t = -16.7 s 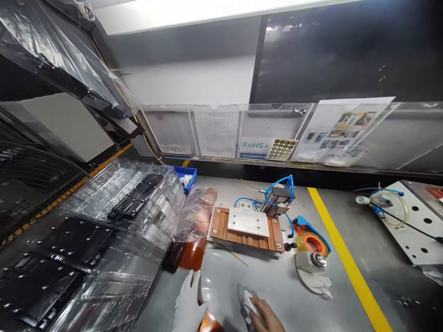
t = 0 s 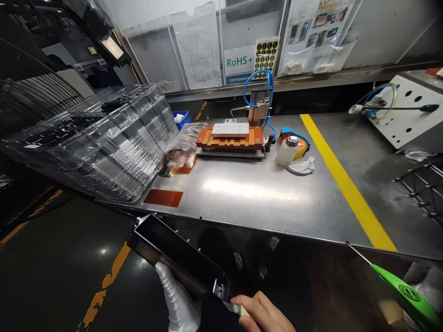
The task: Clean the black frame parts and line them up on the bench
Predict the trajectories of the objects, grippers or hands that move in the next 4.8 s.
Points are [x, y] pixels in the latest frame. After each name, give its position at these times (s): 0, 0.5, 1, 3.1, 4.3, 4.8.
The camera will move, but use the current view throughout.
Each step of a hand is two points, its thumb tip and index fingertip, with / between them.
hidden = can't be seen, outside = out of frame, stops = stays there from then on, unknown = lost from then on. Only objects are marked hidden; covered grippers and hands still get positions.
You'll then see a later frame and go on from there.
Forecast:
black plastic frame part: hidden [176, 245] [186, 252] [215, 277] [222, 280] [224, 284]
small utility knife: hidden [256, 259] [225, 290] [228, 268] [234, 260] [241, 255]

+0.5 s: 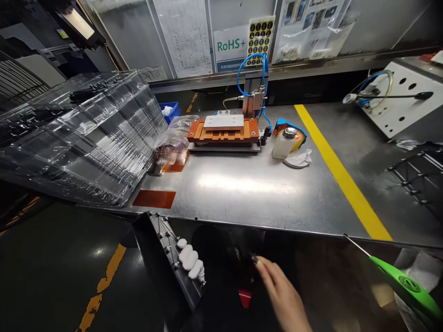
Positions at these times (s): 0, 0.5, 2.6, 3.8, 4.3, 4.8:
black plastic frame part: [168, 258] [180, 264] [213, 286] [221, 287] [224, 291] [223, 302]
small utility knife: [256, 261] [225, 305] [228, 277] [233, 265] [240, 260] [280, 245]
left hand: [159, 255]/[177, 247] [164, 246]/[181, 244] [200, 267]/[219, 266] [213, 278]/[224, 277] [216, 279]/[227, 279] [210, 287]/[222, 286]
right hand: [259, 273]/[253, 264] [227, 313]/[219, 299] [229, 280]/[223, 273] [238, 267]/[233, 260] [242, 264]/[237, 258] [275, 246]/[272, 246]

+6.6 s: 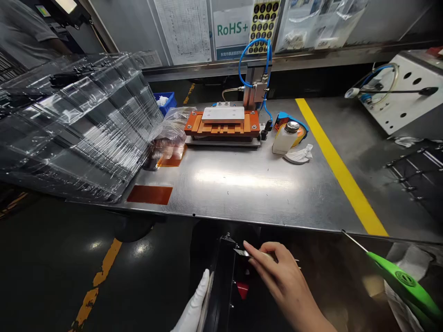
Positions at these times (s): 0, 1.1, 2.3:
black plastic frame part: [221, 286] [203, 275] [173, 254]
small utility knife: [247, 254] [263, 254] [224, 286]
left hand: [213, 277]/[224, 277] [165, 266]/[184, 251] [156, 260]/[167, 240]
right hand: [256, 260]/[244, 242] [245, 254]/[243, 241] [232, 290]/[222, 265]

